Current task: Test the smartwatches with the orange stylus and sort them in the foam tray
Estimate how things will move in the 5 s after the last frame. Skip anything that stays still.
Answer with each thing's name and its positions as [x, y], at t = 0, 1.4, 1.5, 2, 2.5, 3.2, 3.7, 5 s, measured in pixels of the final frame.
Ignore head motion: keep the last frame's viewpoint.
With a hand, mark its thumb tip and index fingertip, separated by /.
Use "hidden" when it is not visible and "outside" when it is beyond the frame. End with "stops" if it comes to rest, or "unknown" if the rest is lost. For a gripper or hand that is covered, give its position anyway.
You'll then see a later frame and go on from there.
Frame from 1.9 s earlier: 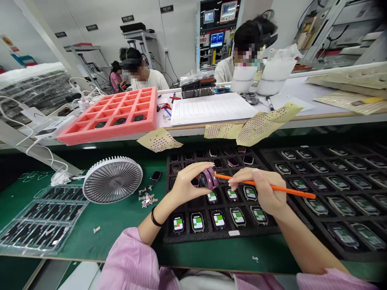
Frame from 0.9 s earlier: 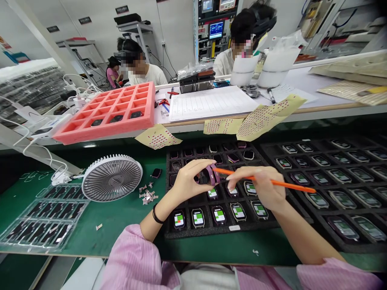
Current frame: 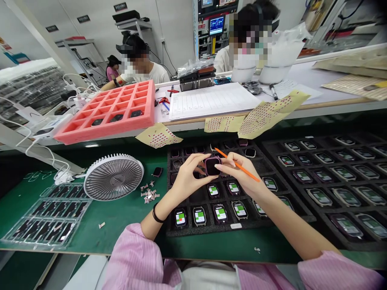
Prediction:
orange stylus: [238, 165] [278, 162] [256, 174] [239, 183] [241, 167] [226, 159] [226, 160] [228, 158]
purple smartwatch: [200, 169] [179, 194] stops
purple smartwatch: [213, 166] [262, 167] stops
purple smartwatch: [213, 190] [213, 190] [213, 190] [215, 190] [207, 159] [199, 157] stops
purple smartwatch: [233, 187] [233, 187] [233, 187] [231, 189] [225, 169] [213, 162] stops
left hand: [216, 177]/[213, 156] [185, 194]/[184, 186] [198, 191]/[196, 187] [214, 198]/[214, 186] [212, 166]/[207, 152] [201, 155]/[199, 148] stops
right hand: [217, 166]/[233, 168] [257, 162]/[270, 168] [241, 174]/[247, 178] [230, 182]/[226, 183] [226, 167]/[219, 160] [214, 161]/[207, 151] [212, 162]/[206, 152] [215, 161]/[208, 150]

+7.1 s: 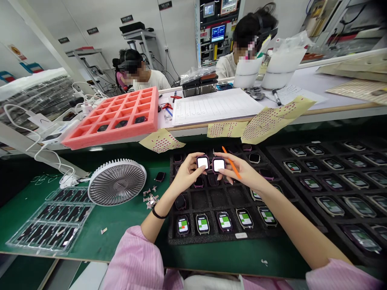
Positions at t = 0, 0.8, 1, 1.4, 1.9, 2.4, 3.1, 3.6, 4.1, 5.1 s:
orange stylus: [232, 163] [234, 162] [233, 162] [234, 162] [233, 163] [236, 161] [232, 163] [235, 161] [235, 159] [225, 171]
purple smartwatch: [203, 163] [203, 167] [203, 165] [203, 165] [203, 163] [201, 165] [203, 165] [199, 169] [201, 164] [207, 176]
purple smartwatch: [219, 165] [221, 167] [220, 165] [221, 167] [219, 166] [223, 166] [222, 167] [227, 168] [223, 164] [215, 172]
left hand: [206, 166]/[204, 155] [204, 160]/[205, 158] [207, 165]/[205, 157] [207, 164]/[205, 158] [204, 162]/[204, 155] [204, 161]/[202, 158] [209, 171]/[204, 159] [205, 161]/[200, 163] [206, 162]/[203, 157] [211, 180]/[215, 167]
right hand: [217, 170]/[211, 153] [220, 164]/[212, 157] [218, 166]/[212, 156] [220, 163]/[212, 156] [220, 165]/[212, 153] [221, 161]/[214, 156] [218, 175]/[212, 157] [222, 161]/[215, 160] [222, 162]/[215, 154] [211, 176]/[207, 161]

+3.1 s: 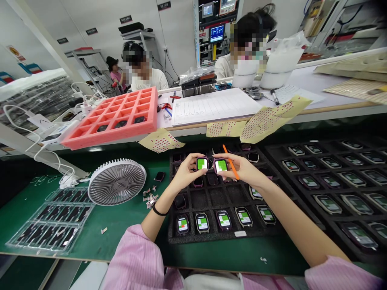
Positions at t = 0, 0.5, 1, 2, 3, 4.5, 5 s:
orange stylus: [231, 162] [234, 160] [234, 158] [224, 170] [229, 173] [273, 187] [282, 178]
purple smartwatch: [202, 164] [198, 168] [200, 163] [206, 175] [210, 181] [212, 180] [200, 185]
purple smartwatch: [221, 166] [226, 167] [222, 163] [214, 171] [218, 179] [219, 178] [205, 183]
left hand: [209, 170]/[204, 158] [204, 160]/[200, 163] [205, 161]/[202, 157] [210, 179]/[214, 166] [220, 190]/[222, 170] [220, 191]/[220, 168] [202, 194]/[206, 179]
right hand: [217, 174]/[211, 157] [221, 160]/[215, 159] [221, 161]/[214, 153] [210, 175]/[206, 160] [215, 185]/[207, 171] [269, 174]/[237, 186] [279, 166]/[245, 169]

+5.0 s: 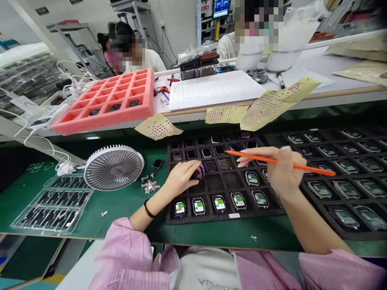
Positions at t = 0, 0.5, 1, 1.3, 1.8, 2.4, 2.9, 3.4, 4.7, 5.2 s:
orange stylus: [280, 162] [287, 166] [280, 168] [284, 167] [253, 150] [237, 142] [234, 146] [231, 148] [248, 148] [234, 143]
purple smartwatch: [197, 172] hidden hidden hidden [197, 184] stops
purple smartwatch: [201, 170] [214, 181] stops
silver smartwatch: [252, 178] [252, 178] [255, 178] [257, 168] [203, 143] [201, 143] [203, 147] [198, 150] [188, 157] [203, 147]
silver smartwatch: [268, 176] [268, 176] [271, 175] [275, 172] [242, 153] [225, 146] [224, 150] [218, 153] [238, 155] [221, 146]
left hand: [198, 180]/[202, 166] [219, 193]/[216, 172] [250, 186]/[250, 174] [253, 179]/[251, 166] [198, 141]/[210, 142] [204, 148]/[205, 141] [207, 152]/[204, 142] [200, 147]/[202, 146] [178, 184]/[189, 151] [208, 158]/[205, 140]
right hand: [279, 150]/[243, 154] [276, 161]/[270, 166] [269, 166]/[264, 166] [270, 163]/[265, 165] [238, 161]/[231, 144] [222, 154]/[218, 137] [221, 148]/[218, 145] [219, 153]/[214, 148] [242, 173]/[226, 149] [218, 158]/[217, 141]

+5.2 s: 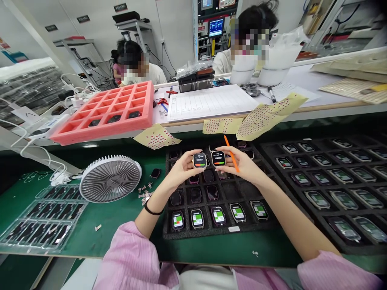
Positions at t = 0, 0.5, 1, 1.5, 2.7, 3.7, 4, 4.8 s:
silver smartwatch: [218, 159] [214, 160] [216, 162] [216, 164] [219, 164] [218, 164] [217, 165] [222, 166]
left hand: [206, 169]/[203, 151] [201, 159]/[200, 152] [197, 156]/[200, 154] [198, 159]/[202, 155] [203, 160]/[202, 157] [199, 157]/[202, 158] [199, 159]/[203, 157] [202, 159]/[201, 160]
right hand: [216, 169]/[215, 151] [214, 164]/[212, 153] [215, 162]/[213, 156] [215, 161]/[213, 157] [216, 160]/[216, 158] [217, 158]/[215, 157] [216, 159]/[213, 158] [216, 159]/[218, 161]

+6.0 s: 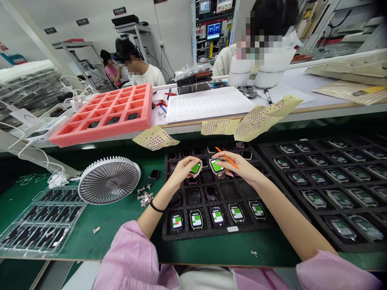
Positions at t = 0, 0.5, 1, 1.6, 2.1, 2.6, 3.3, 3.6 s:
orange stylus: [227, 158] [229, 157] [223, 160] [221, 163] [222, 164] [228, 172] [244, 157] [254, 171]
silver smartwatch: [195, 168] [200, 164] [194, 168] [199, 169] [204, 173] [208, 178] [203, 173] [203, 171]
silver smartwatch: [216, 166] [222, 165] [211, 167] [206, 168] [212, 171] [215, 177] [210, 170] [209, 170]
left hand: [201, 159]/[201, 163] [204, 167]/[204, 155] [202, 160]/[199, 162] [211, 176]/[210, 160] [214, 180]/[214, 163] [218, 185]/[220, 168] [214, 182]/[211, 162] [214, 181]/[210, 161]
right hand: [215, 163]/[212, 160] [215, 161]/[217, 159] [212, 171]/[208, 161] [209, 164]/[204, 161] [211, 176]/[202, 161] [213, 182]/[203, 167] [248, 147]/[221, 152] [256, 159]/[233, 176]

